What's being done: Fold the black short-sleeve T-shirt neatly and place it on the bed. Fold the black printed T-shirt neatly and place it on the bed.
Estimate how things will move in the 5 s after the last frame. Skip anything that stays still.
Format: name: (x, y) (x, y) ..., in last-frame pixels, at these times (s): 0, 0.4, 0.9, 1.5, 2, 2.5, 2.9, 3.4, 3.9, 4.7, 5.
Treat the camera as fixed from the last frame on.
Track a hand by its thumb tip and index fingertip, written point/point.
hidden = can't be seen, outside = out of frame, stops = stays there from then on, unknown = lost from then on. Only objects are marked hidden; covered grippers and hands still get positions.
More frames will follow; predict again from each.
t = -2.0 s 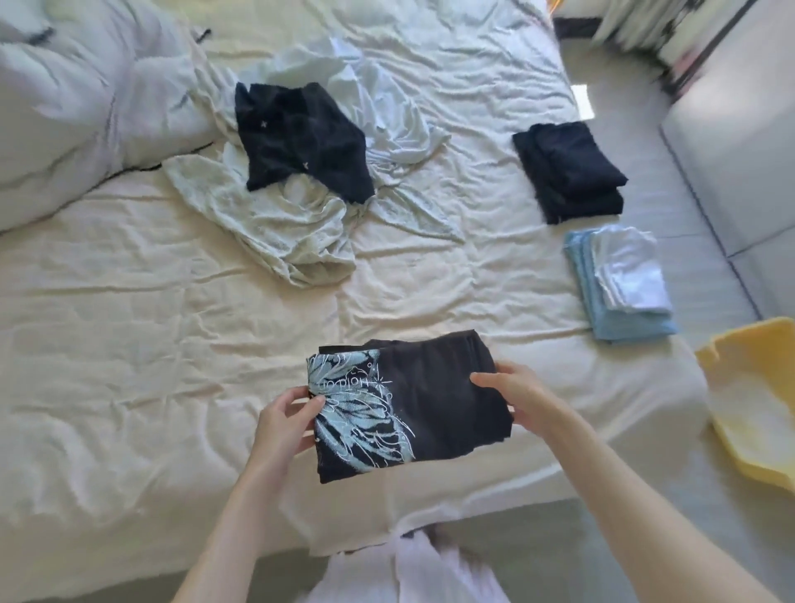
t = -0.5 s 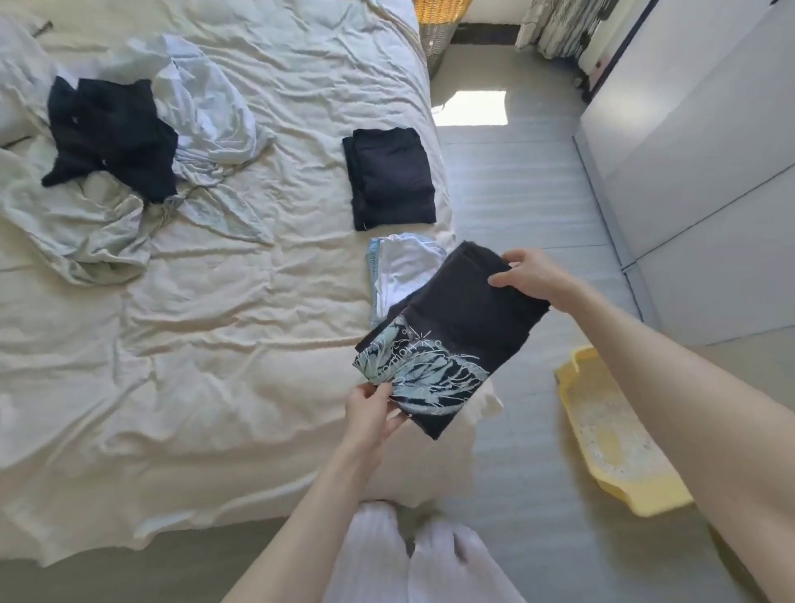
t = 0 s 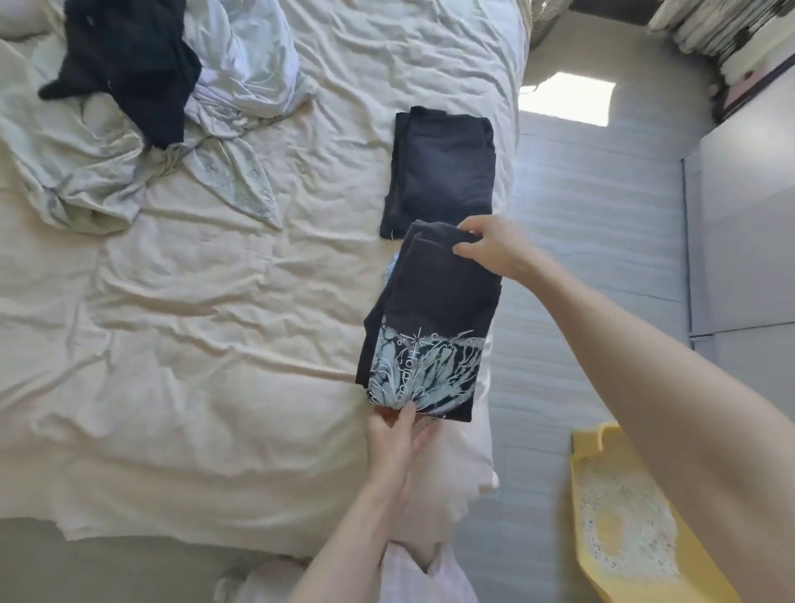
black T-shirt with leopard-print lettering: (130, 62) (130, 62) (130, 62) (130, 62) (130, 62) (130, 62) (130, 62) (130, 62) (106, 41) outside outside
left hand: (414, 404)/(412, 392) (410, 361)/(415, 344) (424, 349)/(420, 308) outside/(153, 569) unknown
right hand: (455, 247)/(448, 239) (450, 333)/(451, 304) (435, 345)/(447, 307) outside/(340, 544) outside outside outside (102, 147)/(122, 113) (118, 104)/(122, 101) outside outside

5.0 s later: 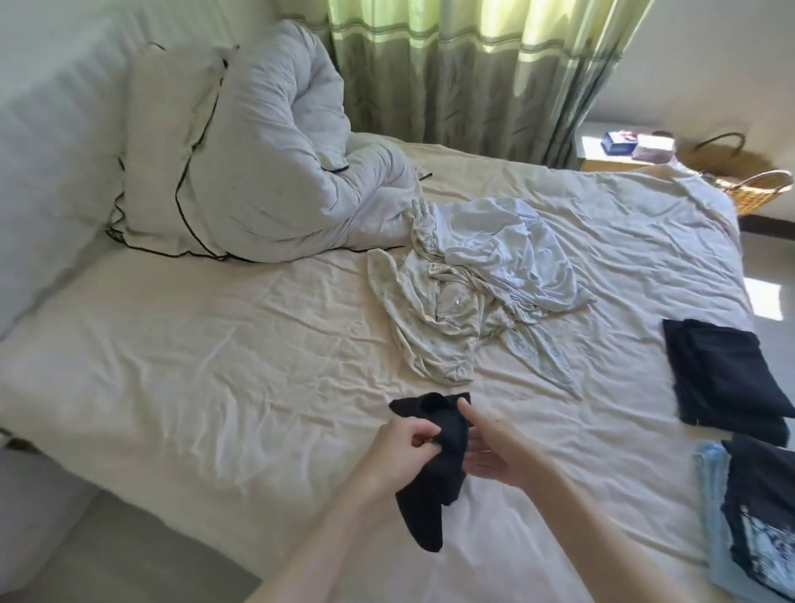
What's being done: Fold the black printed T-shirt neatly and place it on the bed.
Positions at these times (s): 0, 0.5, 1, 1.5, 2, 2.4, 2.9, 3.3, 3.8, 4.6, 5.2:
black T-shirt with leopard-print lettering: (435, 463) (411, 485) (375, 476) (360, 379) (340, 377) (263, 348) (283, 398) (232, 512) outside (256, 416) (277, 419)
left hand: (436, 441)/(442, 428) (401, 436)/(410, 420) (372, 443)/(382, 427) (328, 354)/(321, 313) (219, 279)/(232, 277) (172, 235)/(191, 246) (145, 380)/(148, 362) (104, 482)/(95, 503) outside (169, 365)/(169, 369) (157, 419)/(166, 413)
right hand: (450, 408)/(458, 442) (395, 373)/(399, 376) (397, 412)/(398, 411) (358, 293)/(337, 301) (399, 276)/(392, 277) (382, 223)/(376, 232) (356, 294)/(357, 302) (317, 394)/(320, 401) (274, 453)/(297, 470) (262, 311)/(271, 315) (251, 378)/(252, 358)

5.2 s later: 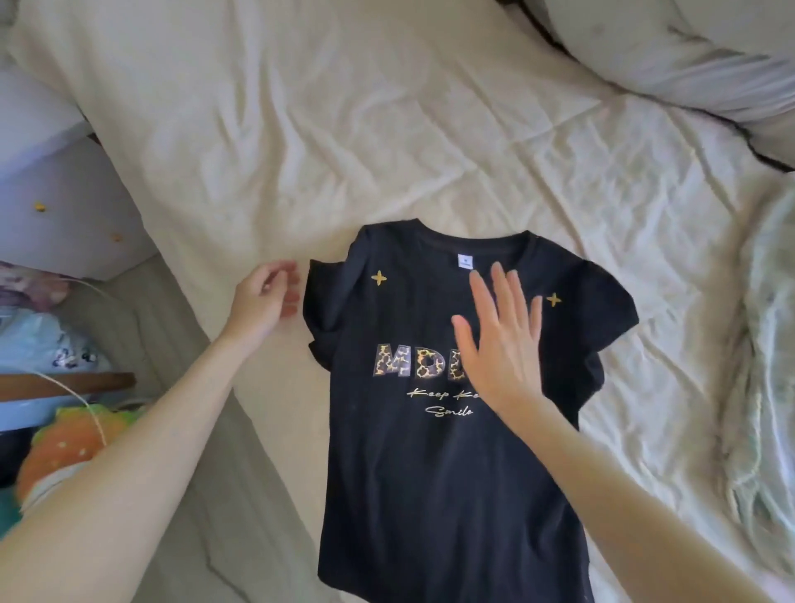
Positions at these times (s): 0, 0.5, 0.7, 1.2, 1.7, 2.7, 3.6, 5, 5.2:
black T-shirt with leopard-print lettering: (457, 410) (452, 406) (451, 411) (450, 416) (454, 418) (446, 409) (456, 470) (432, 466) (451, 468)
left hand: (281, 270)/(297, 265) (333, 294)/(335, 282) (247, 300)/(235, 298) (263, 280)/(254, 263) (443, 400)/(432, 350) (361, 488)/(371, 456) (285, 602)/outside (308, 402)/(306, 401) (382, 447)/(385, 449)
right hand: (460, 316)/(478, 275) (395, 374)/(405, 329) (393, 374)/(403, 328) (424, 392)/(427, 367) (608, 356)/(580, 372) (565, 532)/(565, 547) outside (354, 272)/(352, 295) (410, 268)/(402, 300)

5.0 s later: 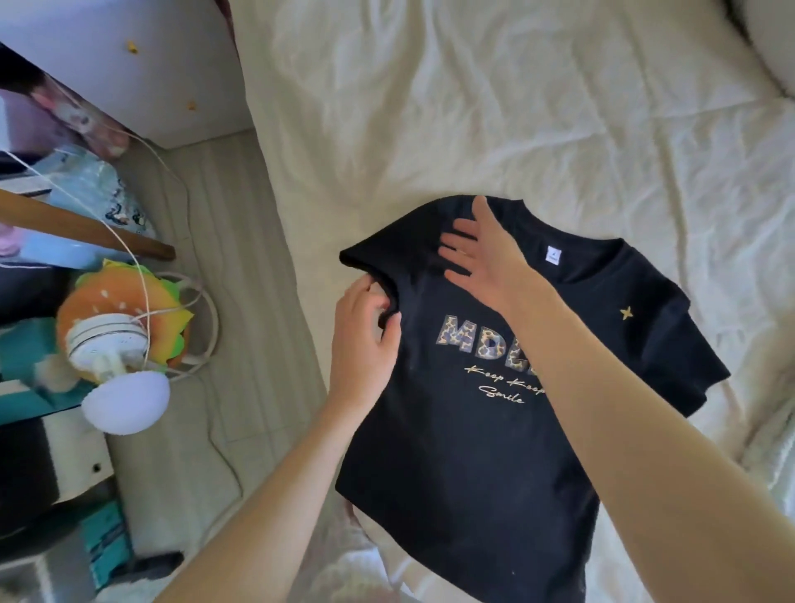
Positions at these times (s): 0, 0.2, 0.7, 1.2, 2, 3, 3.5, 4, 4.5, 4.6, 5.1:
black T-shirt with leopard-print lettering: (497, 398) (502, 407) (497, 404) (497, 398) (508, 403) (512, 403) (518, 403) (516, 401) (500, 391) stops
left hand: (394, 310)/(396, 308) (444, 371)/(444, 375) (439, 334)/(411, 320) (408, 326)/(404, 322) (483, 339)/(495, 294) (594, 289)/(578, 276) (652, 290)/(652, 270) (619, 296)/(633, 264) (553, 352)/(570, 327) (516, 350)/(539, 321) (394, 377)/(366, 343)
right hand: (470, 200)/(448, 225) (526, 212)/(497, 243) (466, 234)/(465, 227) (464, 232)/(477, 221) (597, 343)/(592, 339) (593, 429)/(592, 433) (625, 398)/(613, 390) (629, 403)/(651, 411) (574, 422)/(600, 389) (559, 441)/(587, 405) (541, 517)/(551, 490)

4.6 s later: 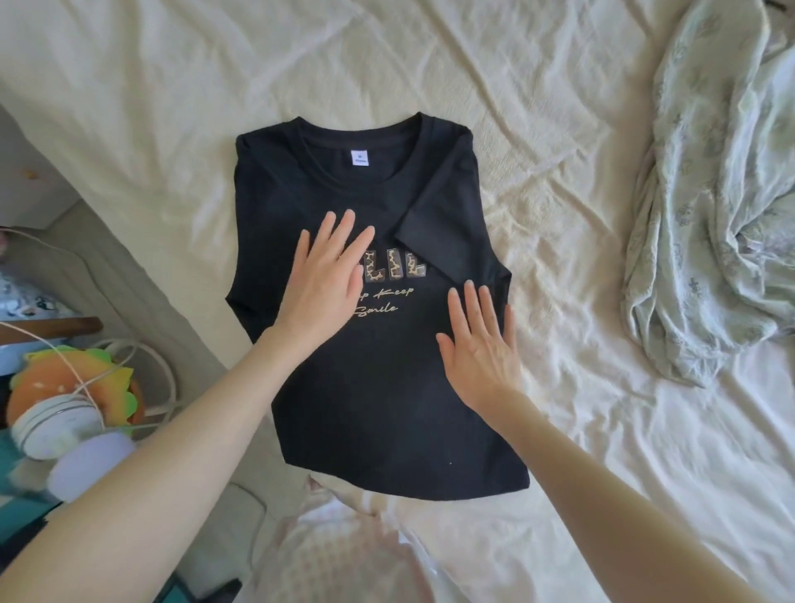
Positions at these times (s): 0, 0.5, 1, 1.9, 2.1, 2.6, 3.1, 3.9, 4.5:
black T-shirt with leopard-print lettering: (376, 308) (376, 308) (375, 306) (364, 353) (358, 312) (361, 241) (363, 233) (368, 256) (409, 266)
left hand: (353, 262)/(365, 225) (269, 339)/(238, 320) (287, 446)/(291, 443) (214, 472)/(228, 475) (182, 351)/(198, 355) (197, 167)/(215, 164) (279, 266)/(275, 231) (241, 344)/(243, 342) (360, 288)/(348, 283)
right hand: (442, 330)/(457, 285) (455, 405)/(462, 378) (501, 440)/(513, 434) (541, 446)/(538, 457) (546, 323)/(538, 333) (512, 139)/(499, 148) (463, 263)/(474, 234) (518, 327)/(527, 327) (489, 302)/(468, 298)

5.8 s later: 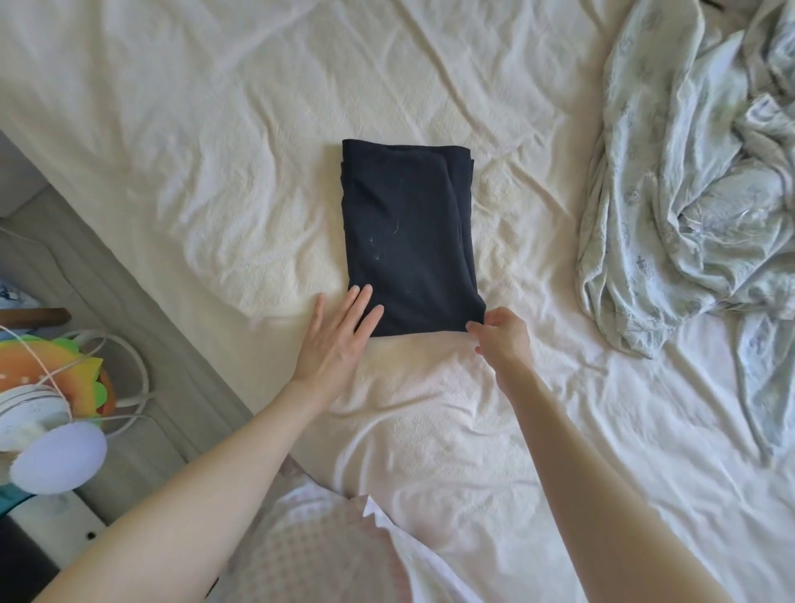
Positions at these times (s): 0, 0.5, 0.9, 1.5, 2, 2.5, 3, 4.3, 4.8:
black T-shirt with leopard-print lettering: (410, 239) (409, 241) (407, 308) (410, 268) (407, 263) (407, 270) (407, 296) outside outside
left hand: (323, 342)/(367, 301) (330, 344)/(352, 341) (330, 376)/(344, 364) (347, 226)/(337, 200) (392, 270)/(388, 230) (347, 240)/(336, 237) (345, 270)/(347, 264) outside outside
right hand: (471, 321)/(476, 319) (446, 288)/(477, 287) (451, 374)/(455, 377) (478, 243)/(479, 232) (419, 280)/(422, 241) (474, 255)/(464, 280) (461, 286)/(455, 283) outside outside

